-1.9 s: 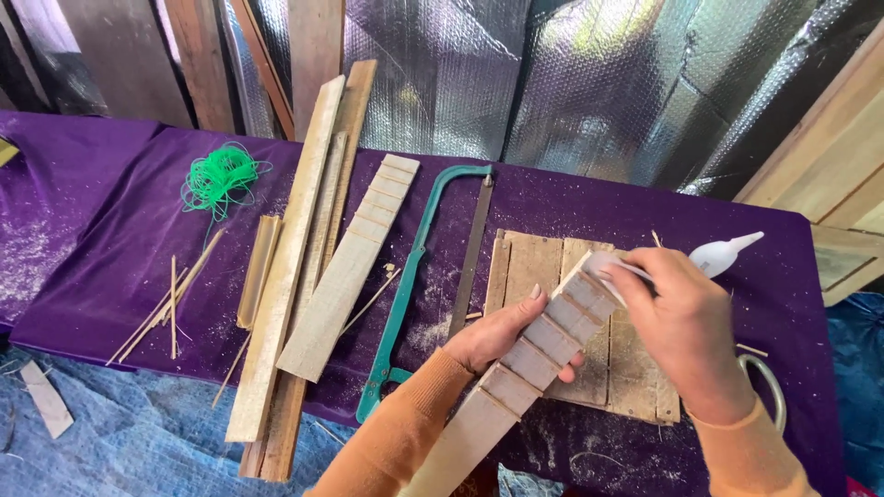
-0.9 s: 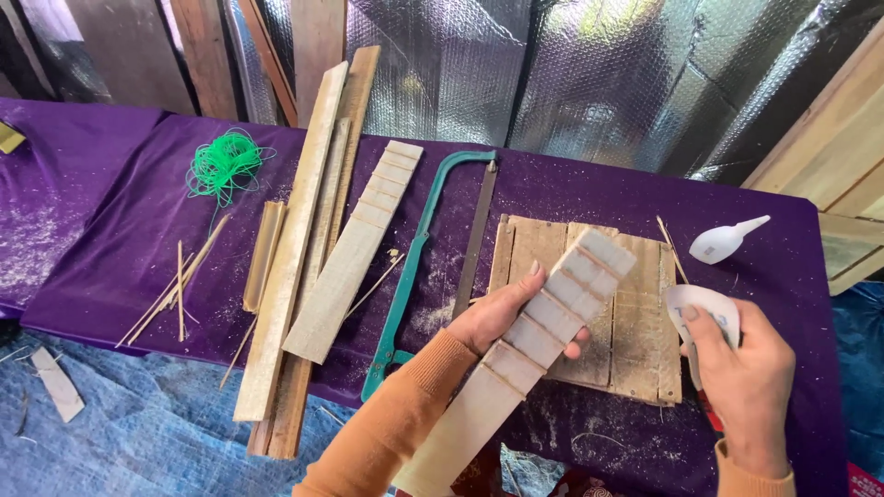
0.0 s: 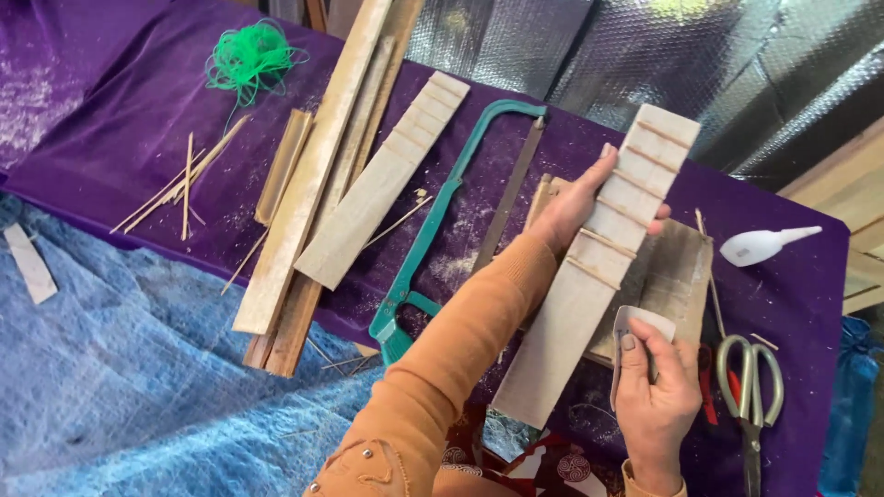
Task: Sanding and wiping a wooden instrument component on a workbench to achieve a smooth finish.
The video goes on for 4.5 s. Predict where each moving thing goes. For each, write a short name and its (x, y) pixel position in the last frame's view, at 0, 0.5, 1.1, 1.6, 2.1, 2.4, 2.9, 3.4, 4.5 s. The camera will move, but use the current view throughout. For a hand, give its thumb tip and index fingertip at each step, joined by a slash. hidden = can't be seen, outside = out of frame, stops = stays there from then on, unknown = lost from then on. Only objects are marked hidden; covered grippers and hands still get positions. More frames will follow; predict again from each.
fretted wooden board: (598, 265) (589, 259) (591, 259) (592, 258) (588, 260) (592, 259) (589, 263) (585, 261) (592, 306)
piece of sandpaper: (641, 337) (577, 352) (587, 336) (601, 321) (594, 314) (555, 355) (571, 315) (547, 332) hidden
left hand: (612, 150)/(662, 186) (611, 148)/(661, 180) (610, 148)/(661, 178) (613, 145)/(661, 180) (613, 145)/(661, 180) (614, 146)/(662, 174) (613, 148)/(661, 180) (612, 146)/(661, 179) (621, 179)/(612, 158)
right hand: (630, 338)/(633, 325) (562, 358)/(568, 337) (588, 338)/(587, 321) (606, 320)/(600, 303) (598, 312)/(591, 297) (564, 345)/(557, 330) (576, 316)/(571, 298) (558, 329)/(550, 312) (585, 399)/(584, 403)

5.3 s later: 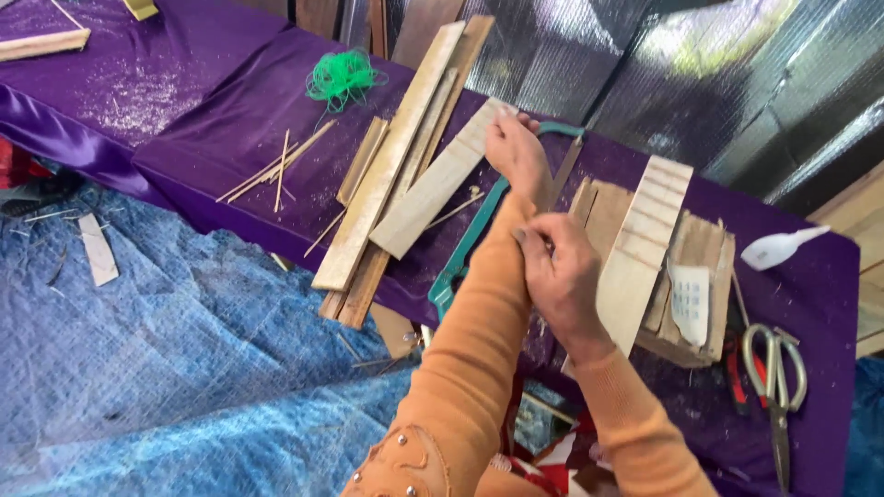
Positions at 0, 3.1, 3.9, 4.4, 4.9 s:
right hand: (516, 225)/(523, 231) (411, 470)/(403, 427) (488, 401)/(448, 377) unknown

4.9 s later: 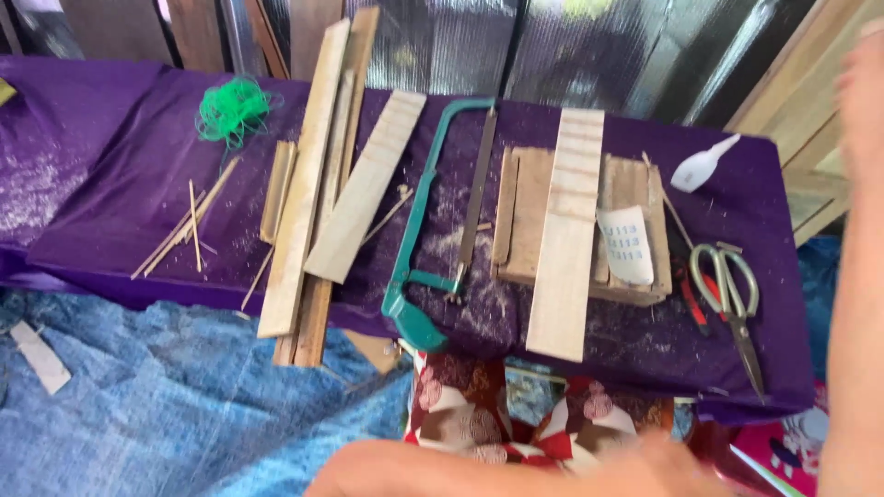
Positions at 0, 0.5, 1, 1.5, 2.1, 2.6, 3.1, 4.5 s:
fretted wooden board: (568, 232) (568, 232) (570, 252) (620, 208) (634, 234) (619, 228) (604, 190) (680, 155)
piece of sandpaper: (626, 246) (624, 252) (702, 252) (583, 298) (573, 309) (577, 296) (612, 275) (667, 256)
left hand: outside/(777, 446) (510, 294)/(538, 325) (529, 293)/(570, 317) (518, 284)/(554, 325) (525, 314)/(545, 362) (519, 306)/(549, 346) (515, 279)/(542, 314) (576, 250)/(587, 229)

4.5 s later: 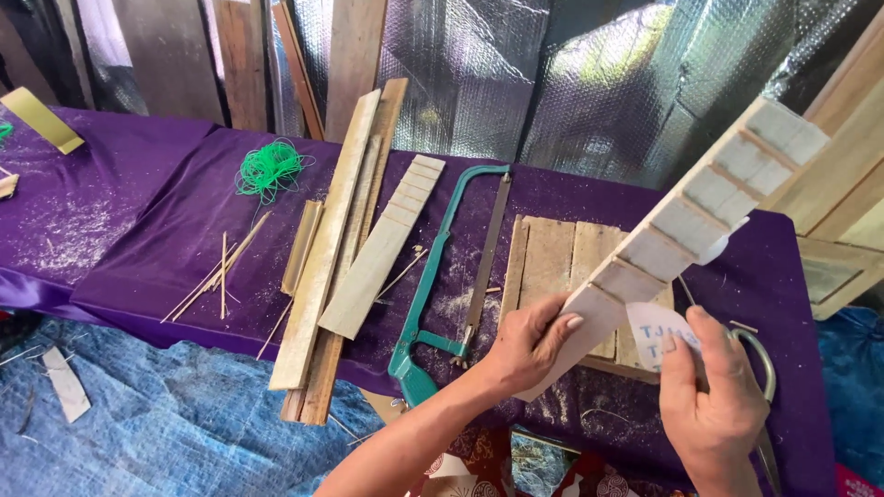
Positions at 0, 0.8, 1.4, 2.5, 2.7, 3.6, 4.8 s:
fretted wooden board: (668, 243) (653, 263) (642, 272) (635, 306) (614, 290) (602, 297) (585, 282)
piece of sandpaper: (662, 335) (652, 323) (634, 321) (656, 312) (675, 318) (698, 304) (716, 307)
left hand: (574, 320)/(587, 298) (570, 334)/(577, 313) (565, 333)/(572, 313) (564, 352)/(569, 339) (548, 341)/(555, 327) (541, 343)/(546, 333) (528, 319)/(543, 325)
right hand: (673, 342)/(701, 317) (642, 321)/(686, 316) (626, 322)/(667, 320) (645, 315)/(687, 317) (666, 319)/(707, 319) (692, 298)/(731, 308) (705, 305)/(744, 302)

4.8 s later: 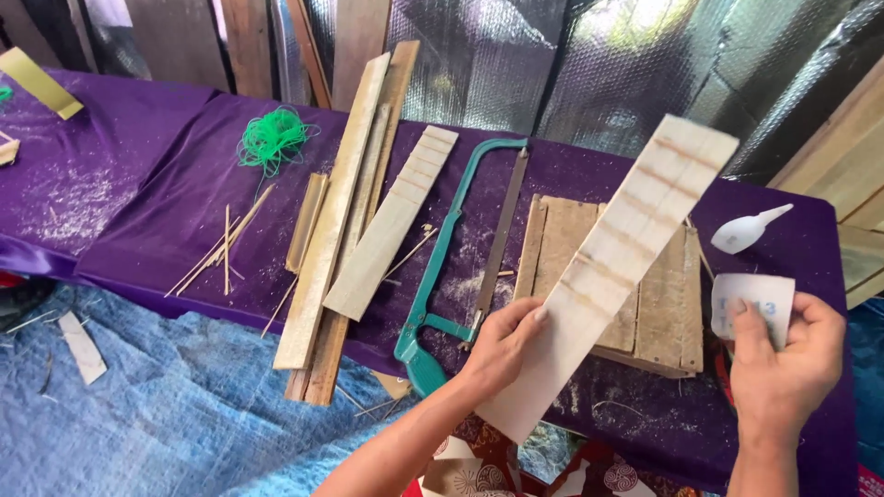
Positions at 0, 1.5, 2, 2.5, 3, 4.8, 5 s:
fretted wooden board: (608, 273) (386, 214) (387, 209) (388, 204) (384, 199) (374, 208) (374, 208)
piece of sandpaper: (751, 306) (641, 333) (641, 284) (623, 292) (589, 284) (467, 291) (467, 291)
short split bamboo piece: (307, 222) (307, 222) (307, 222) (307, 222) (307, 222) (297, 216) (274, 209)
left hand: (544, 313)/(559, 318) (370, 199)/(372, 216) (360, 213)/(371, 224) (413, 228)/(372, 185) (396, 220)/(369, 188) (297, 230)/(292, 245) (268, 224)/(266, 227)
right hand: (740, 303)/(785, 302) (629, 340)/(636, 335) (624, 293)/(633, 284) (613, 302)/(621, 290) (596, 307)/(590, 277) (716, 280)/(718, 276) (722, 308)/(720, 303)

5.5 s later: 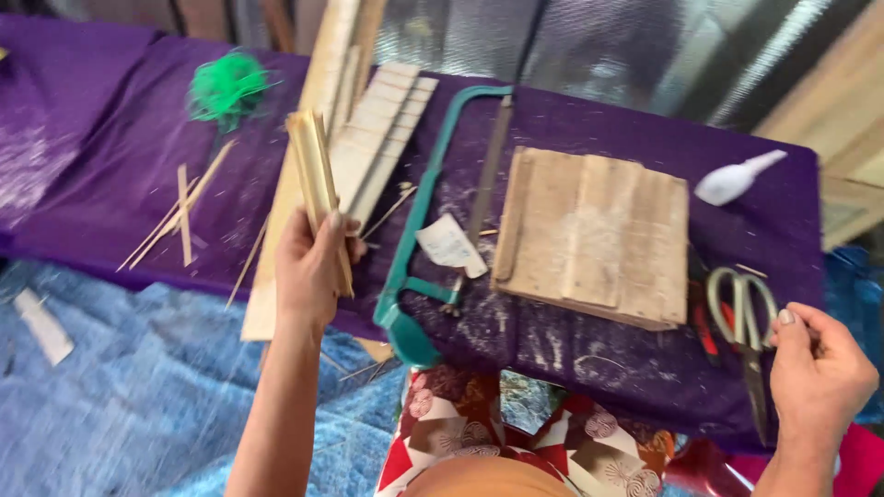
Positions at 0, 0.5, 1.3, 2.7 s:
short split bamboo piece: (319, 202) (430, 257) (467, 268) (488, 258)
thin bamboo stick: (771, 331) hidden hidden (693, 338)
large metal scissors: (749, 342) (758, 337) (736, 275) (734, 271)
left hand: (335, 212)/(335, 211) (444, 273)/(443, 261) (458, 302)/(463, 286) (479, 311)/(474, 265)
right hand: (787, 315)/(788, 304) (726, 361)/(747, 333) (758, 286)/(751, 281) (704, 308)/(706, 296)

